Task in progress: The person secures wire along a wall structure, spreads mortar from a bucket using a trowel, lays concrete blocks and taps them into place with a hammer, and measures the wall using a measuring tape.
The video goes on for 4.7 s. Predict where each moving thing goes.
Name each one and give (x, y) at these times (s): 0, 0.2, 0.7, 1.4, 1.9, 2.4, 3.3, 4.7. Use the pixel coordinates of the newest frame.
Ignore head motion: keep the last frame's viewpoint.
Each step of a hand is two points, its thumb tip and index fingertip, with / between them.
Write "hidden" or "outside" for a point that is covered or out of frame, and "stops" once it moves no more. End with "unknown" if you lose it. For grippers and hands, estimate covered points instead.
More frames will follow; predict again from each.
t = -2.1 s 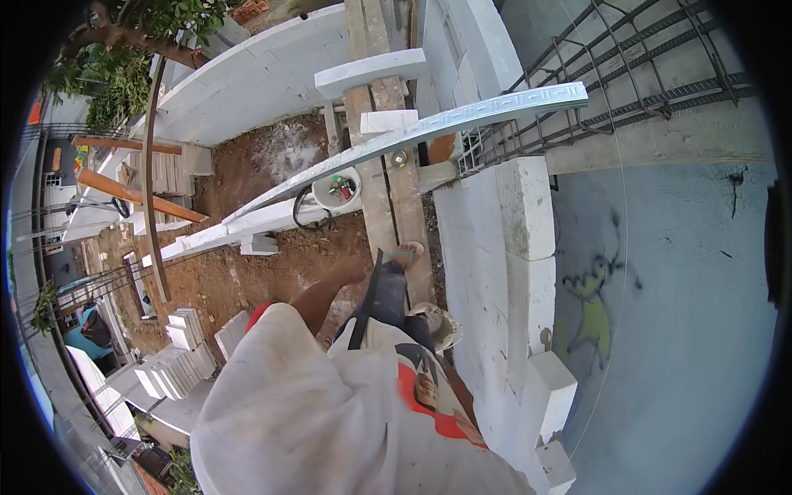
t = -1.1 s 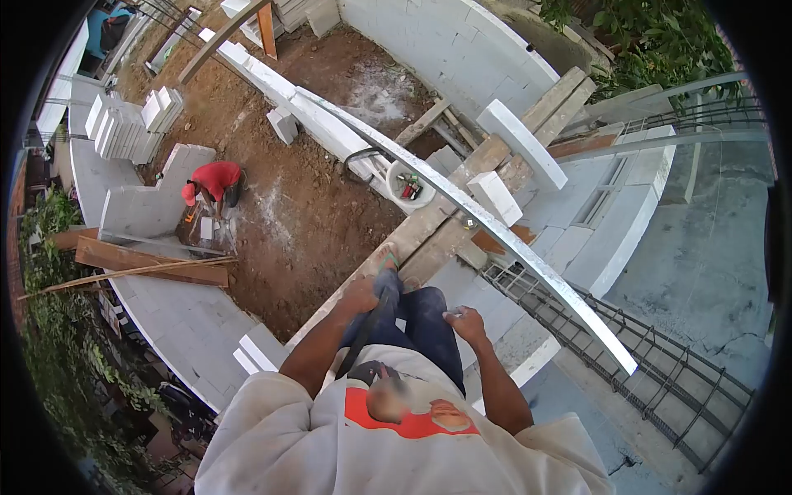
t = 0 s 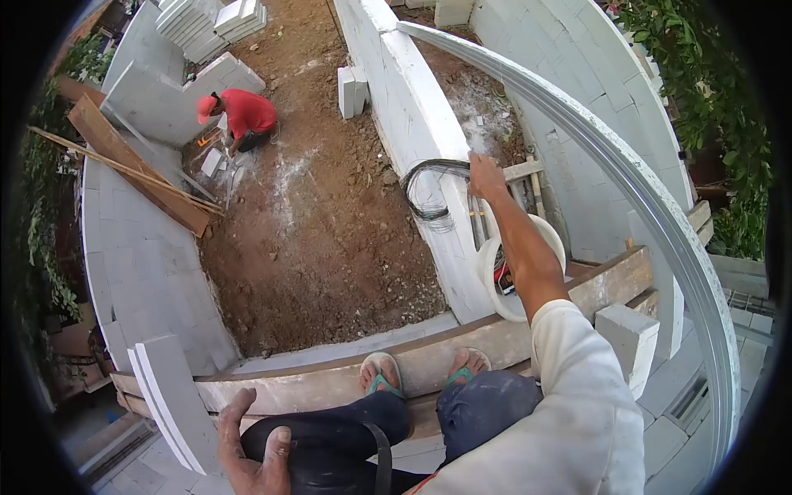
thin tie wire strand: hidden hidden hidden hidden hidden (441, 162) (449, 153) (288, 235)
left hand: (282, 430)/(252, 398) (275, 420)/(242, 387) (298, 401)/(267, 368) (297, 404)/(267, 369) (307, 396)/(277, 365) (335, 394)/(289, 360) (419, 244)/(416, 233) (122, 294)/(142, 296)
right hand: (473, 182)/(473, 159) (474, 173)/(472, 164) (460, 169)/(465, 163) (456, 164)/(456, 159) (465, 165)/(463, 166) (468, 165)/(469, 161) (481, 150)/(488, 144) (441, 187)/(450, 185)

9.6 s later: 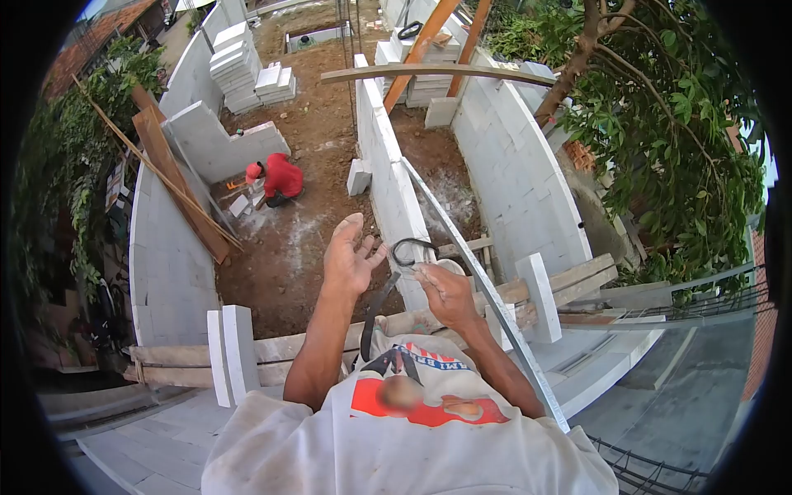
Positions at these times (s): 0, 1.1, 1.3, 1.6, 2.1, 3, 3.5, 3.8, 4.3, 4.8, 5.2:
thin tie wire strand: (398, 257) (356, 267) (390, 228) (392, 208) (401, 262) (365, 237) (405, 207) (397, 207) (394, 244) (367, 286) (443, 369)
left hand: (359, 219)/(358, 215) (265, 195)/(269, 183) (264, 181)/(268, 170) (240, 165)/(245, 155) (208, 146)/(202, 141) (207, 134)/(204, 139) (217, 142)/(214, 145) (212, 145)/(211, 145) (203, 156)/(204, 153) (195, 181)/(198, 184) (244, 152)/(248, 158)
right hand: (420, 279)/(416, 269) (452, 308)/(447, 308) (485, 257)/(474, 256) (494, 253)/(485, 248) (547, 290)/(530, 288) (498, 303)/(499, 294) (547, 275)/(545, 267) (548, 281)/(546, 272) (553, 306)/(543, 303) (531, 331)/(528, 326) (526, 386)/(514, 379)

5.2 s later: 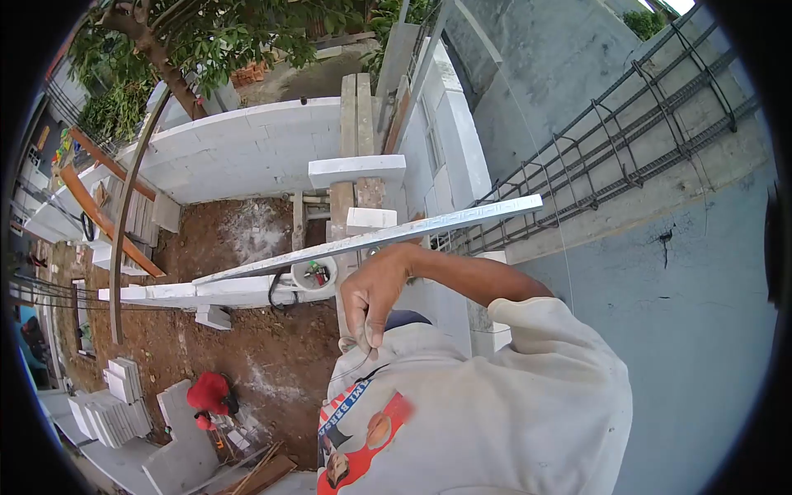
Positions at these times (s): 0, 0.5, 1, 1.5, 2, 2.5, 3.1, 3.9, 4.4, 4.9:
thin tie wire strand: (366, 359) (390, 364) (387, 318) (452, 265) (509, 231) (508, 213) (506, 197) (484, 195) (485, 199) (486, 202)
left hand: (175, 475)/(179, 473) (116, 392)/(121, 397) (158, 280)/(160, 271) (463, 214)/(469, 218) (468, 158)/(467, 161) (512, 173)/(524, 171) (501, 173)/(507, 178) (467, 176)/(471, 174) (461, 181)/(468, 181) (457, 192)/(463, 190)
right hand: (374, 338)/(366, 341) (425, 341)/(413, 338) (469, 323)/(471, 315) (461, 295)/(453, 282) (557, 305)/(558, 301) (555, 274)/(554, 274) (546, 284)/(544, 285) (531, 280)/(530, 284) (533, 287)/(531, 291) (526, 283)/(524, 289)

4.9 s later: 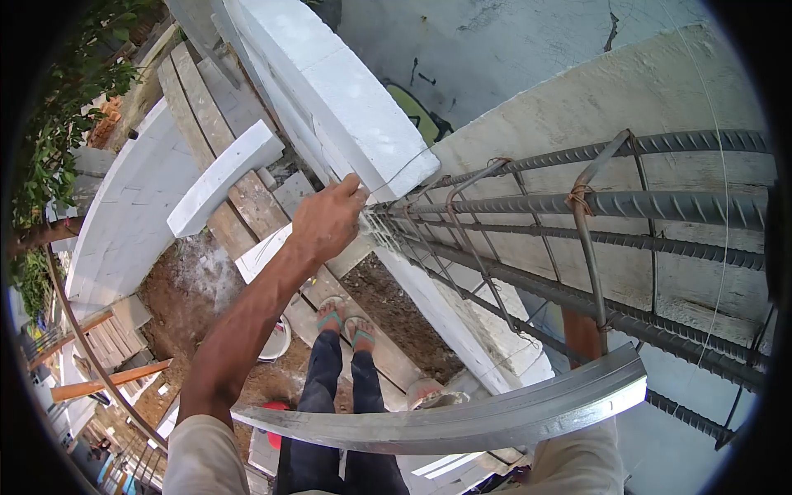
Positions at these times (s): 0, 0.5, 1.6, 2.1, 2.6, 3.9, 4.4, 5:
thin tie wire strand: (421, 153) (394, 149) (472, 247) (469, 231) (500, 259) (492, 340) stops
left hand: (350, 215)/(361, 197) (356, 210)/(361, 206) (373, 219)/(384, 207) (346, 256)/(347, 232) (277, 298)/(261, 263) (271, 336)/(273, 328) (273, 332)/(269, 332) (284, 313)/(281, 309)
right hand: (553, 306)/(550, 309) (534, 296)/(525, 299) (482, 345)/(491, 338) (450, 318)/(443, 311) (436, 319)/(437, 308) (392, 352)/(394, 346) (389, 349)/(393, 341) (382, 332)/(388, 321)

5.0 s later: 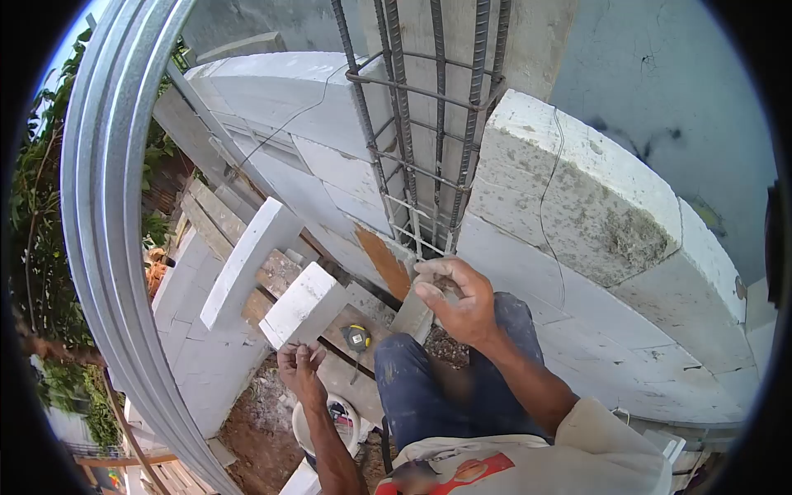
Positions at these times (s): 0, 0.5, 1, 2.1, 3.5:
thin tie wire strand: (552, 173) (323, 90) (326, 88) (323, 114) (327, 93)
steel nail: (297, 353) (303, 255) (328, 115) (324, 121) (321, 131)
left hand: (300, 348)/(296, 346) (216, 200)/(218, 193) (306, 125)/(312, 115) (298, 131)/(307, 125) (308, 112)/(316, 124)
right hand: (417, 288)/(419, 266) (298, 115)/(289, 128) (324, 156)/(328, 152) (333, 132)/(336, 134) (333, 132)/(335, 139)

